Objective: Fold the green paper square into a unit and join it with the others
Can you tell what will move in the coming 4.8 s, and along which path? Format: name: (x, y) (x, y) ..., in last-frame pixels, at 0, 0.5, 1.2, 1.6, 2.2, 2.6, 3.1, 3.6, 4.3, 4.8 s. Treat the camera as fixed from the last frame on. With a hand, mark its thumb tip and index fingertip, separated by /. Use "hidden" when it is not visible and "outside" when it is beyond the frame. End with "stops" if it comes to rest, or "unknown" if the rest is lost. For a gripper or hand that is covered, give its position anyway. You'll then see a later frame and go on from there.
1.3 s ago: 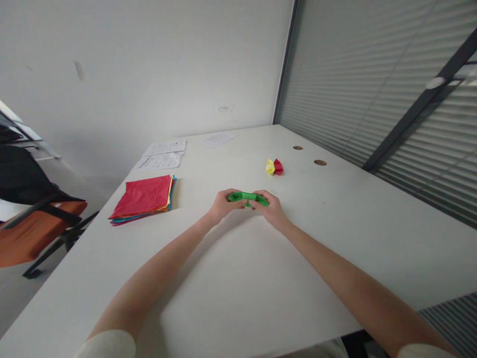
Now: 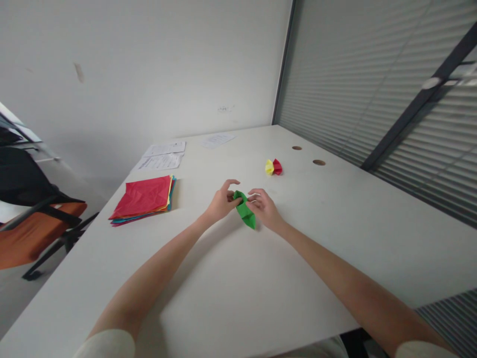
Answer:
left hand: (241, 199)/(239, 187) (245, 208)/(245, 206) (243, 203)/(245, 207) (245, 201)/(245, 201) (240, 209)/(239, 202) (234, 212)/(237, 213) stops
right hand: (247, 204)/(246, 196) (248, 206)/(246, 206) (249, 204)/(248, 209) (249, 202)/(247, 207) (251, 211)/(246, 211) (249, 214)/(248, 214) (249, 213)/(248, 213) (249, 213)/(248, 211) stops

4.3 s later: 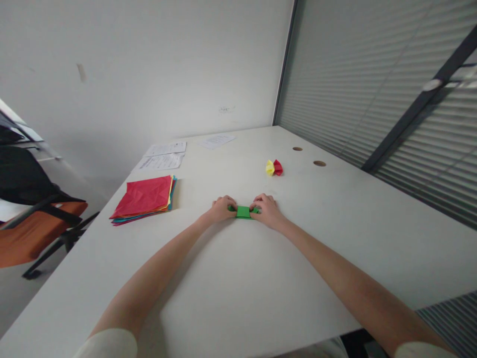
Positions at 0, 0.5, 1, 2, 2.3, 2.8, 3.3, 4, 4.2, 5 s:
green folded paper unit: (243, 212) (243, 211) (246, 203) (247, 203) (247, 199) (243, 204) (240, 208) stops
left hand: (236, 214)/(237, 212) (236, 212)/(237, 210) (245, 201)/(243, 199) (245, 199)/(245, 198) (242, 196)/(241, 197) (244, 197)/(246, 198) stops
right hand: (250, 214)/(250, 211) (252, 213)/(251, 211) (252, 203)/(252, 197) (249, 200)/(248, 197) (250, 202)/(253, 189) (251, 202)/(252, 195) (246, 208)/(243, 206) (248, 201)/(246, 204) stops

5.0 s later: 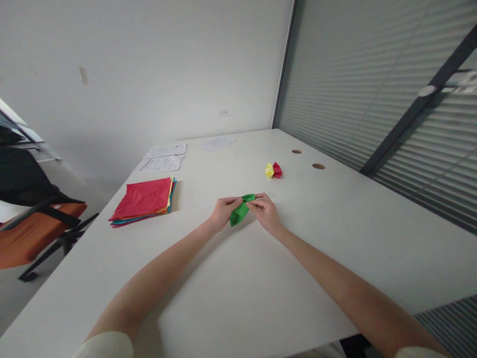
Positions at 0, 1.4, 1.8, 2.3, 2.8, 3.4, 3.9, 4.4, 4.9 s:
left hand: (244, 199)/(247, 201) (234, 215)/(244, 199) (231, 209)/(234, 206) (233, 215)/(235, 215) (232, 216)/(234, 212) stops
right hand: (247, 203)/(245, 205) (244, 214)/(245, 204) (246, 214)/(245, 217) (248, 217)/(246, 215) (247, 218)/(247, 214) (248, 216)/(247, 213) stops

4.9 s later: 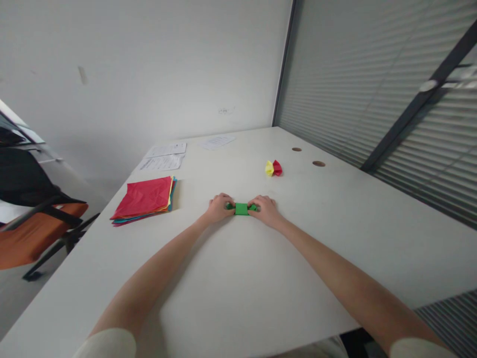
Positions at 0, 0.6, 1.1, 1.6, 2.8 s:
left hand: (234, 210)/(234, 207) (245, 204)/(244, 201) (244, 200)/(246, 203) (247, 207)/(246, 203) (245, 213)/(244, 208)
right hand: (250, 211)/(248, 207) (251, 200)/(250, 195) (249, 199)/(249, 202) (251, 197)/(249, 199) (247, 206)/(247, 202)

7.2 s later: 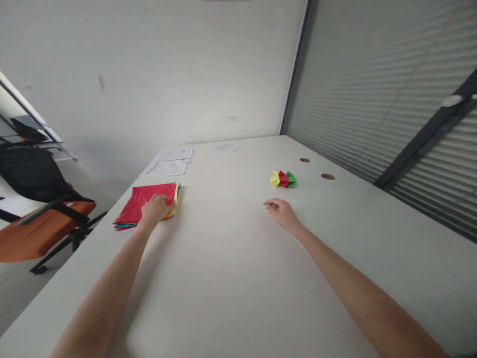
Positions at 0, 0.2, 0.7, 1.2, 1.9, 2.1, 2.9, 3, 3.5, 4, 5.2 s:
yellow paper square: (174, 204) (174, 204) (174, 204) (165, 197) (230, 205) (243, 215) (250, 230) (252, 230) (246, 220) stops
left hand: (174, 204)/(167, 200) (167, 205)/(165, 204) (159, 199)/(158, 195) (159, 197)/(158, 197) (228, 231)/(228, 211) (231, 233)/(235, 218) (237, 237)/(234, 236) (242, 238)/(239, 233) (243, 232)/(239, 216) unknown
right hand: (267, 205)/(263, 206) (265, 207)/(261, 208) (185, 208)/(183, 203) (168, 201)/(171, 201) (251, 210)/(248, 211) (260, 231)/(254, 228) unknown

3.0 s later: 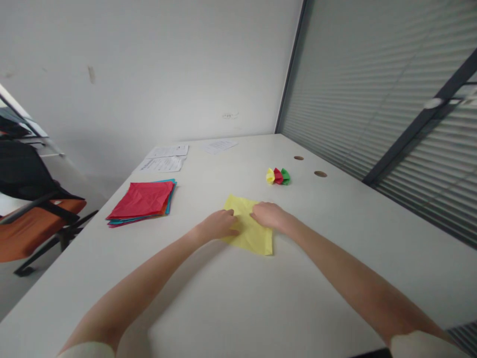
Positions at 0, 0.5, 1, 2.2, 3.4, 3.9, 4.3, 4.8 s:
yellow paper square: (248, 225) (242, 215) (243, 216) (241, 213) (241, 213) (241, 213) (241, 213) (240, 216)
left hand: (238, 232)/(235, 228) (240, 227)/(236, 211) unknown
right hand: (246, 216)/(251, 220) (231, 214)/(231, 206) (252, 208)/(257, 198) (260, 237)/(255, 220) unknown

